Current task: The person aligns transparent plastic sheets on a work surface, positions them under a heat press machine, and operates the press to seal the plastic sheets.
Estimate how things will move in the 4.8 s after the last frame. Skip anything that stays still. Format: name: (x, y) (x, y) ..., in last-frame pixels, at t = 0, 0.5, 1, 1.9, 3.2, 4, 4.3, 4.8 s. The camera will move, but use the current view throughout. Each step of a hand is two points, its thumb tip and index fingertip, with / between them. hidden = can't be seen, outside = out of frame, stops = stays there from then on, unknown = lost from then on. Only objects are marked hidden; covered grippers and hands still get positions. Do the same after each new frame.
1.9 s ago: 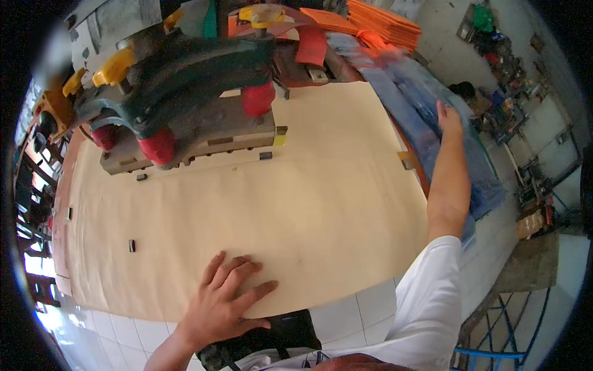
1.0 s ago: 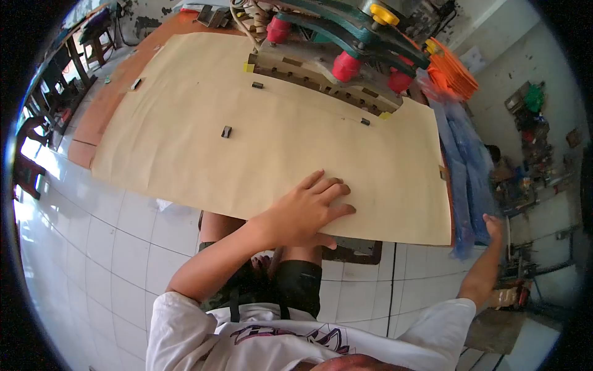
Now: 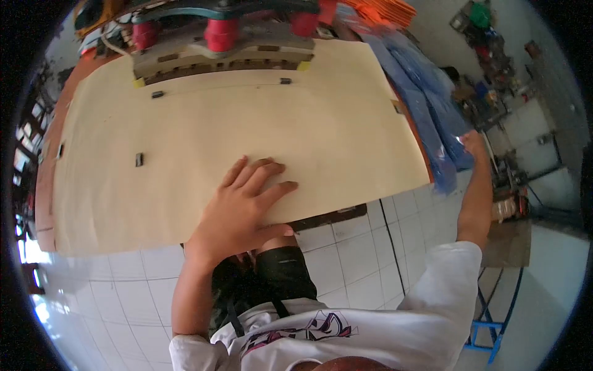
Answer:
transparent plastic sheet: (443, 109) (439, 108) (440, 110) (467, 101) (241, 195) (258, 233) (261, 243) (263, 242)
left hand: (287, 229)/(294, 185) (289, 225)/(295, 184) (291, 225)/(296, 184) (288, 226)/(291, 185) (221, 309)/(202, 260) (223, 309)/(223, 272) (199, 287)/(215, 256) (197, 264)/(204, 260)
right hand: (462, 137)/(465, 143) (461, 140)/(463, 143) (462, 140)/(463, 142) (490, 107)/(491, 110) (241, 316)/(228, 309) (315, 259)/(307, 254) (338, 264)/(332, 262) (338, 267)/(334, 266)

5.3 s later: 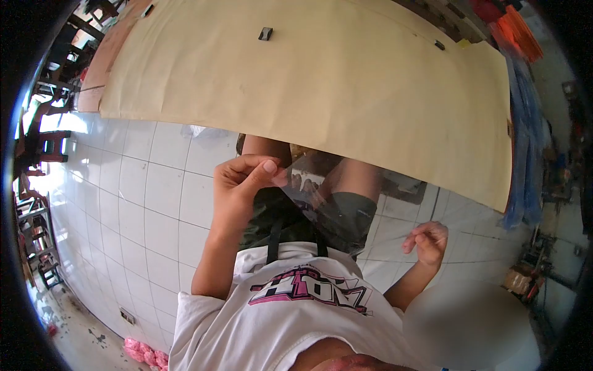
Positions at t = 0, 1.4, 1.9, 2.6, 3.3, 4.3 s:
transparent plastic sheet: (366, 176) (383, 166) (407, 116) (381, 90) (358, 71) (356, 79)
left hand: (270, 162)/(274, 165) (215, 266)/(214, 269) (184, 177)/(192, 180) outside/(298, 1) (304, 12)/(283, 2) (299, 15)/(277, 0)
right hand: (419, 236)/(414, 232) (432, 236)/(426, 226) (440, 189)/(441, 168) (377, 159)/(383, 131) (379, 148)/(373, 117) (453, 61)/(450, 62)

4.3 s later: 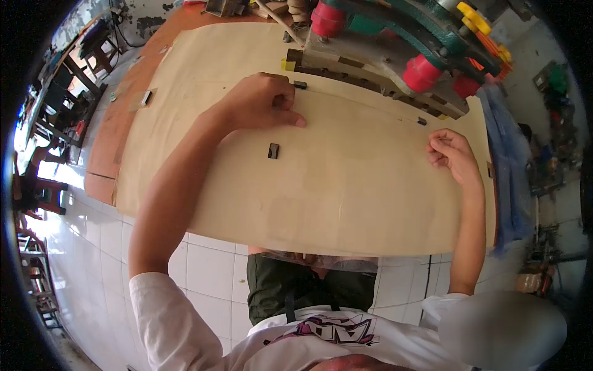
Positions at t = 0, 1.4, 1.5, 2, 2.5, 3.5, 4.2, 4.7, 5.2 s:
left hand: (298, 124)/(276, 108) (290, 121)/(291, 98) (288, 122)/(291, 97) (287, 125)/(291, 103) (287, 123)/(291, 102) (288, 123)/(289, 102) (288, 123)/(291, 102) (291, 123)/(292, 101) (288, 120)/(294, 98)
right hand: (433, 138)/(431, 139) (426, 147)/(423, 143) stops

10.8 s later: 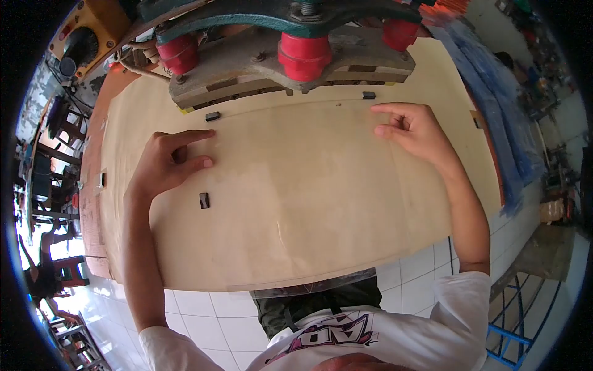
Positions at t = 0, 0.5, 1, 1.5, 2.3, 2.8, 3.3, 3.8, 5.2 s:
left hand: (207, 164)/(209, 135) (206, 163)/(208, 136) (204, 164)/(205, 138) (206, 165)/(205, 139) (207, 166)/(199, 141) (207, 166)/(200, 145) (208, 166)/(201, 145) (206, 165)/(200, 145) (207, 166)/(209, 139)

